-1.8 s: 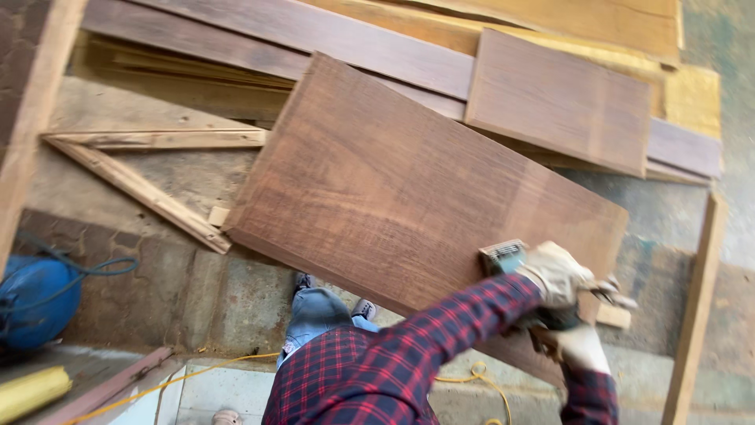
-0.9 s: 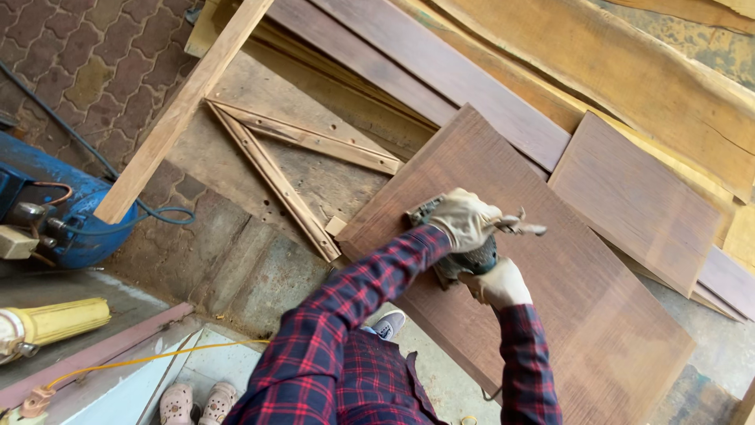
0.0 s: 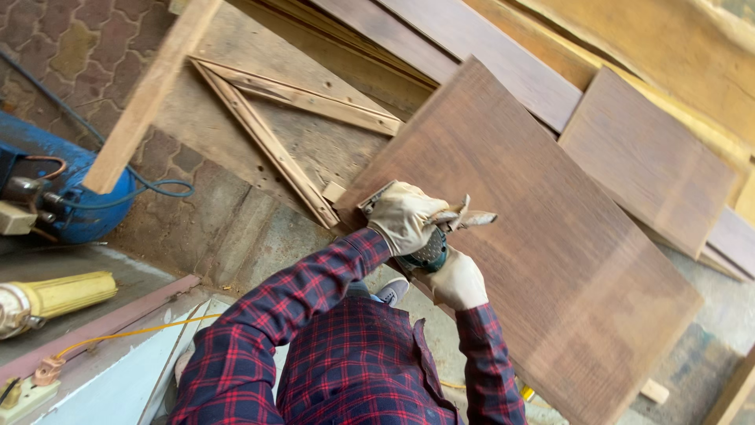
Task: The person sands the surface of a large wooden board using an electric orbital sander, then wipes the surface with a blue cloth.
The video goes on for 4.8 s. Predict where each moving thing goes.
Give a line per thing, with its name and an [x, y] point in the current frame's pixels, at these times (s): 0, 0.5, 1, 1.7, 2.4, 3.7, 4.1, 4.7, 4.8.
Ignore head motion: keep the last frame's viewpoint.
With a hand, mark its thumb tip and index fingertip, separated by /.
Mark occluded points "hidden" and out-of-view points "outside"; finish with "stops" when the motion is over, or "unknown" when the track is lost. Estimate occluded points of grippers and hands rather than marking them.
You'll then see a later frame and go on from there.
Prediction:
teal electric orbital sander: [415, 242] [517, 340] [528, 351] [462, 266] [605, 337] outside [719, 402] outside outside
blue sanding cloth: [466, 217] [592, 363] [608, 372] [459, 226] [471, 243] [504, 314] [505, 320] [576, 332] [592, 340]
left hand: [446, 217]/[445, 213] [568, 351]/[555, 347] [571, 365]/[568, 357] [444, 239]/[452, 228] [457, 257]/[438, 242] [495, 321]/[491, 303] [500, 327]/[491, 312] [566, 347]/[558, 330] [565, 339]/[559, 324]
right hand: [413, 273]/[429, 265] [508, 389]/[519, 395] [531, 396]/[545, 399] [404, 283]/[423, 269] [538, 349]/[538, 337] [708, 423]/outside [703, 410]/[702, 424] [583, 392]/[614, 370] [563, 385]/[604, 358]

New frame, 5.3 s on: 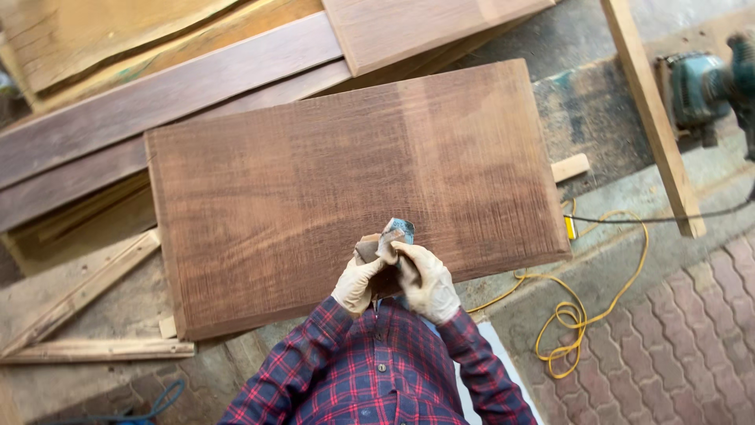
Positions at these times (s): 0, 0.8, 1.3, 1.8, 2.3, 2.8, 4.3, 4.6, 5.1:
blue sanding cloth: [398, 236] [462, 192] [508, 182] [524, 207] [512, 221] [492, 229] [397, 260] [422, 252] [429, 231]
folded gray-brown sandpaper piece: [368, 249] [328, 205] [327, 202] [323, 197] [324, 191] [328, 186] [328, 193] [329, 194] [330, 202]
left hand: [382, 255]/[384, 239] [322, 205]/[332, 173] [321, 204]/[328, 171] [321, 201]/[329, 166] [321, 194]/[331, 160] [324, 187]/[334, 156] [326, 193]/[333, 160] [326, 196]/[336, 164] [324, 204]/[335, 173]
right hand: [399, 271]/[394, 245] [440, 214]/[436, 196] [477, 184]/[483, 168] [462, 201]/[473, 183] [482, 219]/[480, 210] [473, 228]/[470, 221] [360, 267]/[368, 251] [385, 269]/[387, 276] [402, 254]/[399, 252]

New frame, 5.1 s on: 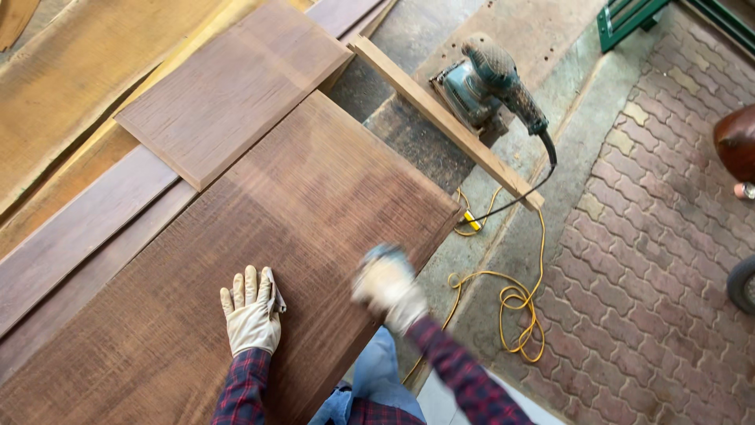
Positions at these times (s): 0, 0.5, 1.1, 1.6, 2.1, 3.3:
blue sanding cloth: [382, 262] [469, 187] [435, 123] [402, 102] [389, 87] [395, 96]
folded gray-brown sandpaper piece: [277, 297] [412, 247] [424, 227] [431, 234] [427, 226] [425, 222]
left hand: [274, 302]/[265, 269] [387, 254]/[382, 219] [418, 236]/[402, 205] [431, 240]/[417, 210] [427, 229]/[414, 206] [425, 227]/[412, 199]
right hand: [373, 298]/[369, 298] [467, 213]/[449, 192] [429, 143]/[407, 125] [393, 121]/[379, 103] [389, 107]/[371, 86] [390, 114]/[374, 109]

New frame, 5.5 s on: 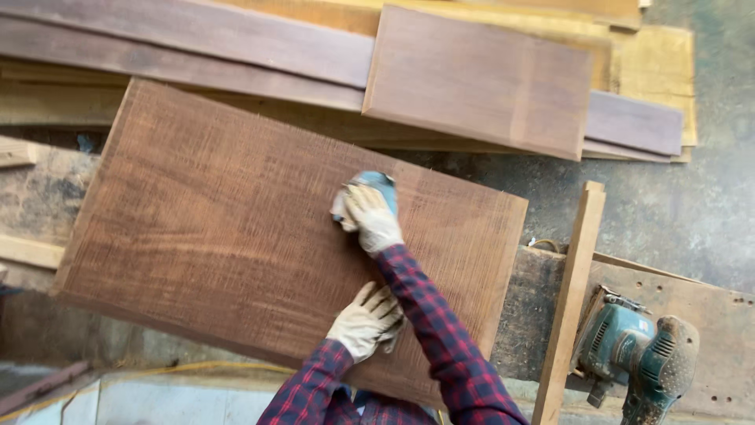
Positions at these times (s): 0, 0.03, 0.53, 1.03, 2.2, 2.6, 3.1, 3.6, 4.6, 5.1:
blue sanding cloth: [368, 194] [384, 195] [311, 199] [367, 179] [368, 275] [433, 250] [409, 295] [491, 259] [528, 224] [501, 212]
folded gray-brown sandpaper piece: [392, 334] [384, 331] [311, 303] [313, 307] [303, 300] [302, 298] [303, 295] [304, 295] [308, 298] [310, 298]
left hand: [386, 339]/[399, 316] [372, 331]/[388, 306] [307, 304]/[314, 265] [306, 310]/[317, 270] [302, 302]/[308, 269] [302, 302]/[306, 266] [303, 299]/[309, 264] [304, 298]/[310, 263] [307, 302]/[316, 265] [314, 303]/[319, 264]
right hand: [374, 193]/[368, 189] [388, 192]/[382, 192] [323, 189]/[320, 185] [349, 183]/[350, 175] [376, 281]/[365, 267] [419, 268]/[411, 254] [405, 303]/[400, 286] [480, 254]/[477, 252] [517, 209]/[515, 206] [489, 206]/[492, 200]

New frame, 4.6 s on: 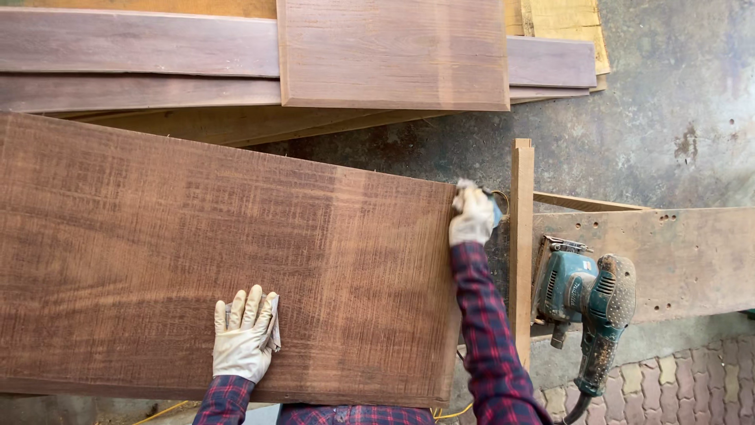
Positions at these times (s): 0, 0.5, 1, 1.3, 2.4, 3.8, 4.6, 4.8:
large brown wooden board: [218, 266] [218, 266] [218, 266] [218, 266] [218, 266] [218, 266] [256, 255] [265, 264]
blue sanding cloth: [478, 203] [450, 199] [439, 188] [353, 264] [455, 229] [467, 184] [372, 245] [362, 268]
folded gray-brown sandpaper piece: [272, 327] [274, 328] [270, 330] [267, 327] [264, 324] [265, 319] [284, 306] [286, 306]
left hand: [273, 330]/[273, 291] [281, 331]/[276, 291] [275, 333]/[269, 295] [273, 332]/[268, 291] [265, 325]/[264, 289] [264, 324]/[265, 287] [281, 313]/[281, 276] [284, 309]/[281, 274]
right hand: [466, 190]/[464, 187] [437, 196]/[440, 189] [411, 191]/[405, 190] [345, 284]/[334, 265] [427, 242]/[419, 249] [463, 185]/[456, 171] [361, 265]/[351, 250] [354, 287]/[344, 276]

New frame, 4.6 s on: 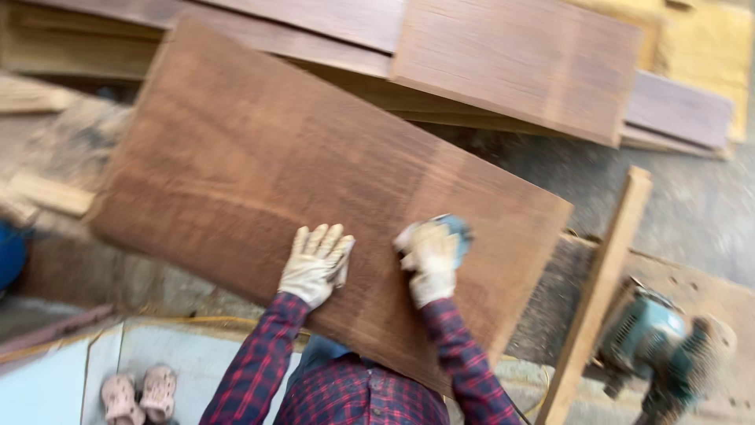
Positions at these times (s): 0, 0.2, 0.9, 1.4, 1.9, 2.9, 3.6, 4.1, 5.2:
large brown wooden board: [330, 213] [336, 223] [354, 222] [314, 200] [341, 228] [361, 231] stops
blue sanding cloth: [439, 236] [423, 254] [491, 339] [400, 252] [423, 283] [350, 249] [339, 201] [307, 168] [315, 98]
folded gray-brown sandpaper piece: [342, 266] [345, 265] [201, 179] [112, 183] [145, 191] outside [237, 194] [231, 202] [217, 197]
left hand: [337, 270]/[348, 237] [342, 268]/[350, 235] [204, 187]/[182, 155] [128, 195]/[98, 163] [136, 204]/[137, 181] [3, 413]/[32, 410] [228, 200]/[244, 164] [223, 208]/[241, 171] [218, 201]/[231, 169]
right hand: [422, 252]/[418, 235] [410, 270]/[404, 256] [479, 319]/[482, 306] [375, 262]/[388, 238] [375, 275]/[393, 258] [318, 244]/[329, 223] [334, 210]/[335, 202] [338, 173]/[337, 174] [330, 104]/[327, 101]

